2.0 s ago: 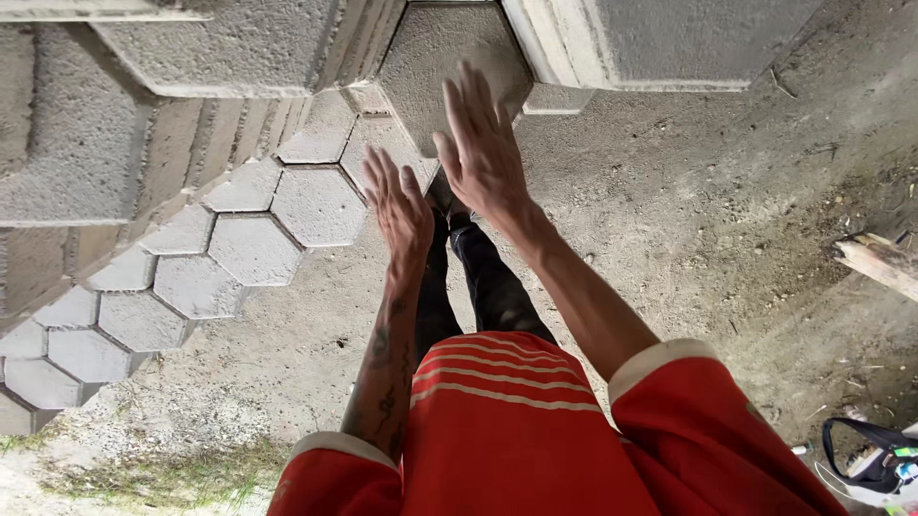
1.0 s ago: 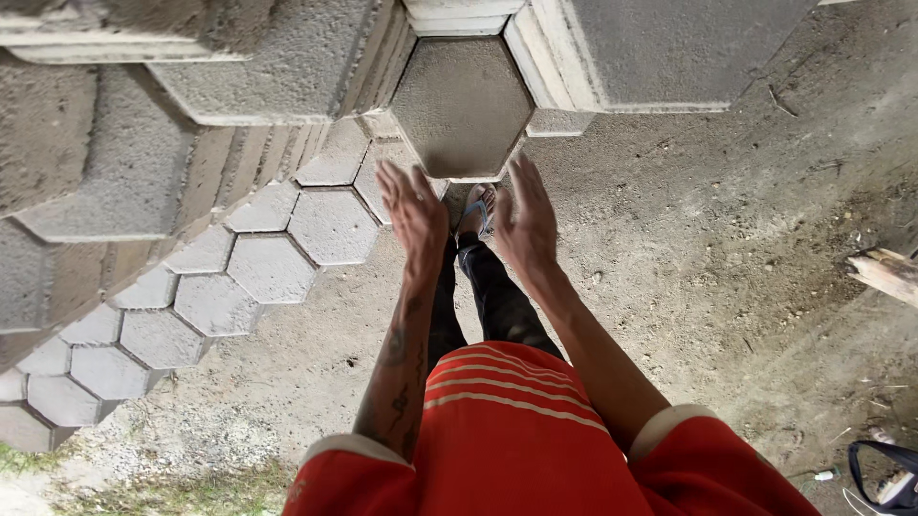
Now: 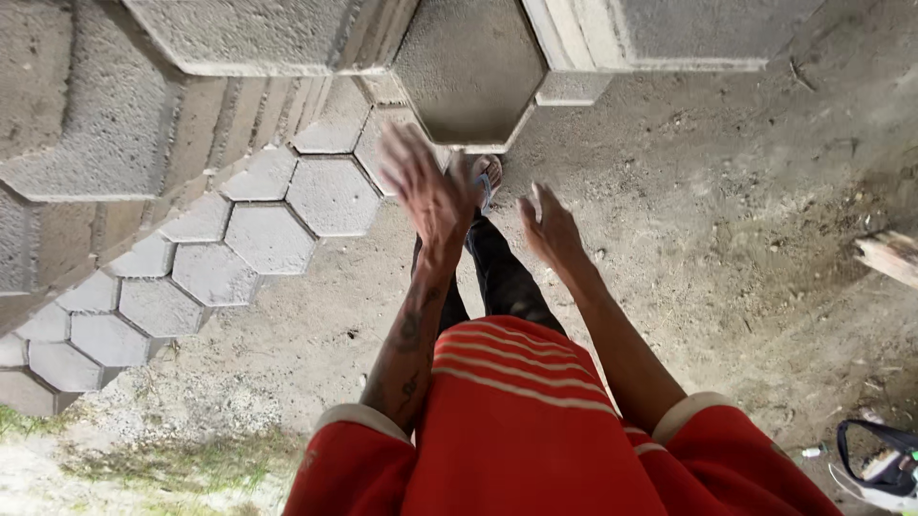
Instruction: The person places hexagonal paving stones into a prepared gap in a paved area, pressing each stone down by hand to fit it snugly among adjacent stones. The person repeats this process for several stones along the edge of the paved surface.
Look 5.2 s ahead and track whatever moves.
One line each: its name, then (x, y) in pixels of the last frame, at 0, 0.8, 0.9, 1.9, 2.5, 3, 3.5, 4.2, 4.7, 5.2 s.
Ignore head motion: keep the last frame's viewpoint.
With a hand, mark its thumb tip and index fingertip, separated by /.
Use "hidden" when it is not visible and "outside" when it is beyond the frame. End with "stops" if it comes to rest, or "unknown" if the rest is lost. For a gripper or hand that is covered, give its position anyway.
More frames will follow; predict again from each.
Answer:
hexagonal concrete paver: (469, 72) (469, 72) (469, 72) (469, 72) (469, 72) (469, 72) (469, 72) (469, 72) (469, 72) (471, 52)
left hand: (464, 150)/(408, 121) (489, 162)/(464, 104) (442, 128)/(388, 98) (452, 152)/(430, 106) (441, 119)/(410, 76) (477, 124)/(471, 102) (519, 102)/(498, 35) (459, 106)/(416, 82) (406, 113)/(410, 102) (409, 75)/(434, 70)
right hand: (516, 199)/(532, 183) (497, 186)/(522, 135) (517, 174)/(543, 126) (509, 178)/(526, 113) (510, 139)/(519, 71) (527, 176)/(529, 111) (520, 173)/(522, 110) (527, 155)/(527, 94) (494, 140)/(544, 113) (508, 111)/(505, 106)

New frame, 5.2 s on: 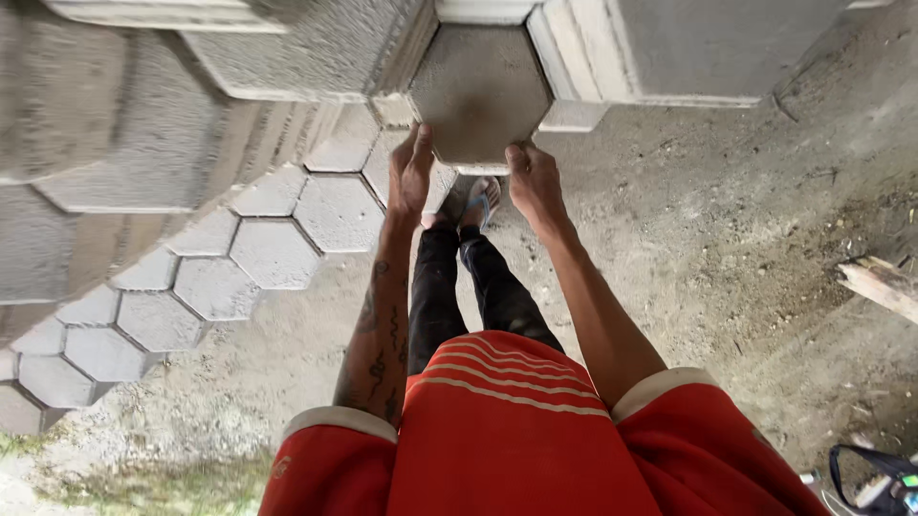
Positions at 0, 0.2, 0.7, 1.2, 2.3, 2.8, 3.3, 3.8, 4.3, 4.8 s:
hexagonal concrete paver: hidden hidden hidden hidden hidden hidden (412, 329) (493, 244) (487, 144) (489, 122)
left hand: (430, 116)/(448, 110) (430, 159)/(425, 147) (324, 300)/(342, 262) unknown
right hand: (513, 147)/(508, 142) (515, 165)/(524, 153) (486, 254)/(486, 248) unknown

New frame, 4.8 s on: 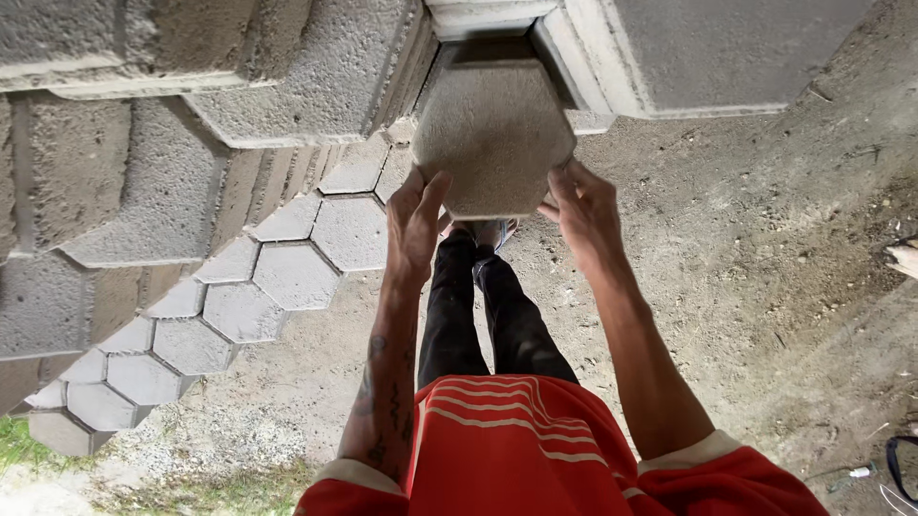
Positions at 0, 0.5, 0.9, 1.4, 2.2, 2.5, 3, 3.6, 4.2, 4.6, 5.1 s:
hexagonal concrete paver: (493, 139) (490, 114) (490, 125) stops
left hand: (452, 169)/(461, 164) (439, 147)/(444, 143) (413, 188)/(423, 160) (542, 244)/(535, 192) (535, 226)/(514, 163) (416, 219)/(399, 217) (498, 231)/(487, 168) (436, 254)/(429, 237) (485, 183)/(455, 150) (487, 162)/(424, 121) (440, 214)/(421, 180)
right hand: (550, 163)/(554, 147) (551, 149)/(555, 130) (498, 188)/(560, 144) (535, 260)/(562, 224) (550, 233)/(573, 207) (561, 223)/(589, 183) (535, 235)/(571, 217) (479, 195)/(496, 143) (538, 208)/(565, 170) (553, 218)/(565, 183) (449, 133)/(486, 69)

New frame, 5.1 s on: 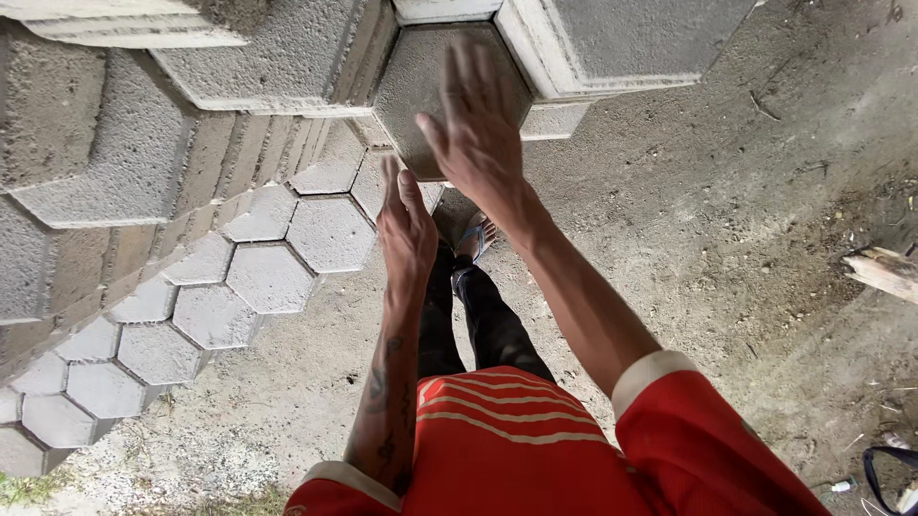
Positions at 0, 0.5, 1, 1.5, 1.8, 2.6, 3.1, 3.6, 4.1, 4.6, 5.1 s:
hexagonal concrete paver: hidden hidden hidden hidden hidden hidden outside hidden (290, 390) (473, 258) (460, 187)
left hand: (406, 179)/(391, 156) (536, 129)/(511, 63) (409, 175)/(420, 177) (406, 154)/(408, 139) (402, 155)/(391, 143) outside outside outside (236, 369)/(202, 261) (420, 224)/(391, 180) (408, 178)/(396, 168)
right hand: (417, 111)/(449, 50) (507, 231)/(520, 198) (512, 185)/(534, 152) (503, 139)/(490, 151) (493, 147)/(507, 136) unknown

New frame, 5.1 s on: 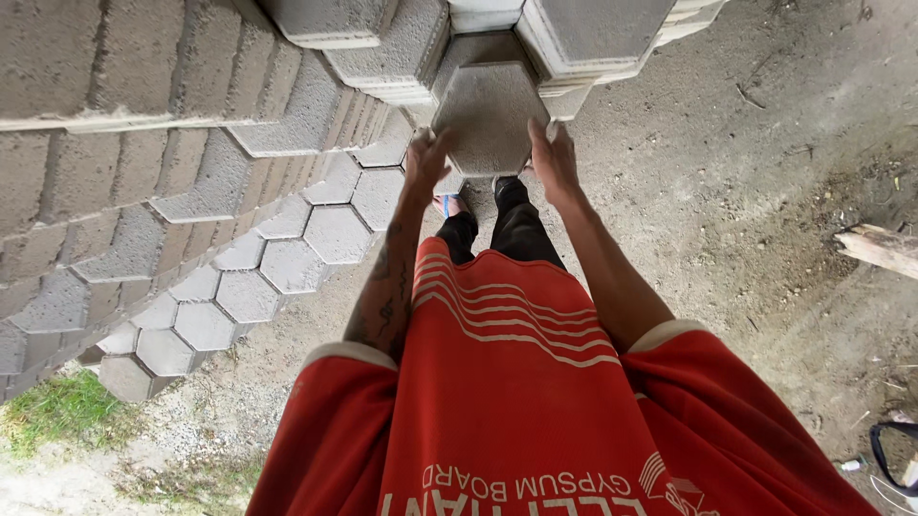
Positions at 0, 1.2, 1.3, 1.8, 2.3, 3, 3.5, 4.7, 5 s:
hexagonal concrete paver: (489, 120) (487, 88) (484, 89) (418, 126) (418, 126) (418, 126) hidden hidden hidden
hexagonal concrete paver: hidden hidden hidden outside (340, 19) (363, 34) (441, 108) (493, 81) (492, 81)
left hand: (455, 128)/(444, 127) (440, 107)/(438, 106) (432, 110)/(431, 110) (360, 137)/(374, 125) (303, 104)/(324, 98) (329, 97)/(298, 85) (389, 131)/(361, 99) (465, 110)/(457, 119) (459, 107)/(461, 113)
right hand: (531, 114)/(547, 125) (536, 109)/(535, 106) (533, 106)/(544, 105) outside (393, 99)/(398, 115) outside (469, 99)/(501, 71) (540, 103)/(534, 109) (540, 96)/(536, 103)

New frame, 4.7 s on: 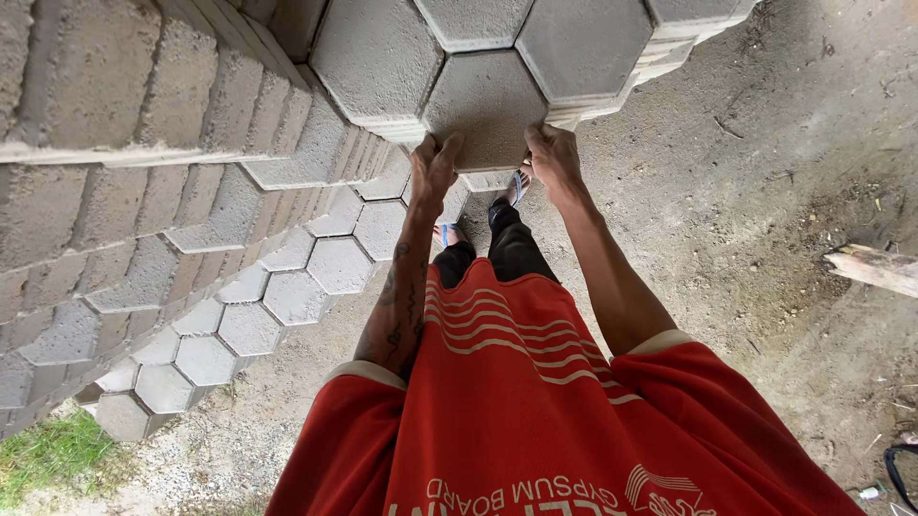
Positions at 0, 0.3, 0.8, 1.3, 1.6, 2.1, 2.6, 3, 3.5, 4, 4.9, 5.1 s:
hexagonal concrete paver: (485, 110) (484, 110) (482, 113) (489, 128) (498, 151) (491, 156) (487, 135) (484, 112) stops
left hand: (459, 135)/(452, 145) (454, 133)/(456, 139) (474, 124)/(428, 135) (462, 164)/(432, 142) (496, 221)/(471, 204) (476, 217)/(449, 187) (455, 168)/(455, 166) (448, 151)/(450, 150) (448, 158)/(440, 135) (438, 162)/(427, 139) (493, 157)/(442, 119) (495, 153)/(428, 128)
right hand: (528, 128)/(523, 135) (528, 122)/(525, 129) (511, 152)/(525, 148) (511, 177)/(520, 188) (538, 156)/(555, 164) (521, 146)/(548, 121) (518, 153)/(525, 155) (518, 134)/(520, 144) (523, 133)/(526, 144) (526, 141)/(548, 119) (554, 177)/(576, 155) (552, 162)/(577, 135)

